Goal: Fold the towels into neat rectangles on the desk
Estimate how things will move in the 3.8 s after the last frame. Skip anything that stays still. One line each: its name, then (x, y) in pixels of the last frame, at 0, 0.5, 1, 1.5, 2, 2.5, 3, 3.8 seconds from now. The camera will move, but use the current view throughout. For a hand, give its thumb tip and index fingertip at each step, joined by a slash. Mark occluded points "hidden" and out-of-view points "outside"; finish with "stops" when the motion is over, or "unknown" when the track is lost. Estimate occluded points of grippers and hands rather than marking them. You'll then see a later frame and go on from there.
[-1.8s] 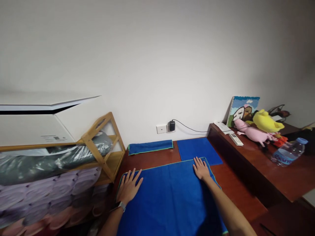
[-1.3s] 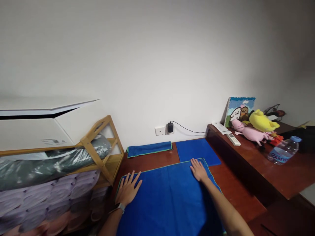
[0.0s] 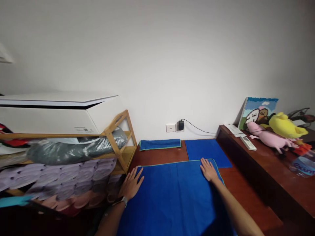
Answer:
left hand: (143, 177)/(143, 168) (143, 177)/(142, 168) (142, 176)/(142, 168) (144, 175)/(143, 167) (155, 188)/(154, 178) (169, 203)/(168, 189) (136, 223)/(135, 205) (150, 203)/(149, 191)
right hand: (200, 166)/(200, 160) (205, 163)/(205, 157) (199, 168)/(199, 161) (206, 165)/(207, 158) (200, 180)/(200, 170) (186, 200)/(187, 186) (224, 203)/(225, 191) (208, 192)/(208, 181)

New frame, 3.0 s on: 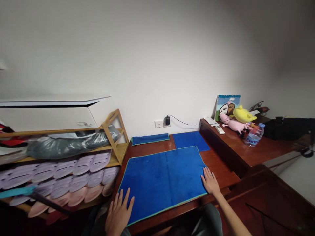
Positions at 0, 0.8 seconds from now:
left hand: (132, 201)/(130, 189) (143, 184)/(142, 176)
right hand: (202, 176)/(204, 168) (190, 170)/(190, 163)

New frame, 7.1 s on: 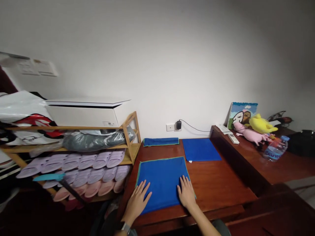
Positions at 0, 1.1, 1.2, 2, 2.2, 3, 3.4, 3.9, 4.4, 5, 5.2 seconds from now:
left hand: (150, 191)/(150, 183) (151, 197)/(148, 187) (153, 199)/(151, 191) (157, 185)/(156, 176) (166, 174)/(166, 167) (166, 167)/(166, 159) (154, 168)/(153, 161) (169, 177)/(167, 169) (160, 179)/(158, 171) (158, 180)/(156, 172) (154, 185)/(152, 176)
right hand: (179, 185)/(180, 177) (176, 174)/(175, 166) (176, 173)/(176, 164) (176, 165)/(177, 159) (176, 166)/(178, 159) (176, 165)/(177, 158) (176, 164)/(177, 158) (176, 174)/(178, 167) (176, 179)/(178, 170) (177, 175)/(178, 167) (177, 182)/(178, 172)

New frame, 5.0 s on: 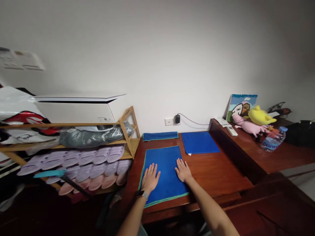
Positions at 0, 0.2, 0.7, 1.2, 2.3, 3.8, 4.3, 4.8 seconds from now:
left hand: (158, 172)/(156, 165) (154, 177)/(152, 169) (155, 187)/(152, 177) (168, 181)/(167, 171) (144, 194)/(141, 183) unknown
right hand: (176, 167)/(177, 160) (176, 173)/(177, 164) (176, 178)/(177, 169) (175, 183)/(177, 172) (175, 187)/(177, 176) stops

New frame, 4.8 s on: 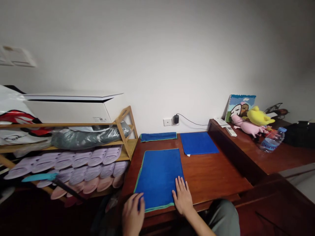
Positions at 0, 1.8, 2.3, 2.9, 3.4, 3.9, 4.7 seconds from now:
blue towel with green trim: (160, 177) (172, 177) (191, 195) (206, 174) (204, 121) (199, 138) (196, 141)
left hand: (141, 199)/(143, 193) (140, 188)/(144, 185) (145, 159)/(142, 158) (173, 146)/(169, 148) (185, 121)/(183, 123) (186, 153)/(187, 154) (144, 166)/(145, 163)
right hand: (172, 190)/(174, 179) (214, 182)/(209, 180) (239, 163)/(232, 158) (237, 147)/(233, 150) (225, 120)/(223, 121) (219, 149)/(216, 150) (187, 145)/(184, 144)

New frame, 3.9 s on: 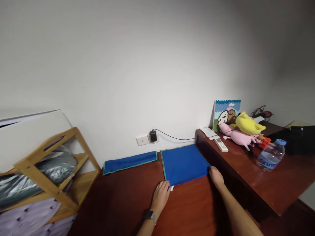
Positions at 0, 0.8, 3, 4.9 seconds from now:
blue towel with green trim: (130, 162) (130, 162) outside outside
left hand: (169, 186)/(171, 186) (100, 226)/(105, 216) outside outside
right hand: (211, 171)/(208, 171) (170, 172)/(168, 170) (188, 216)/(192, 191) (220, 225)/(218, 224)

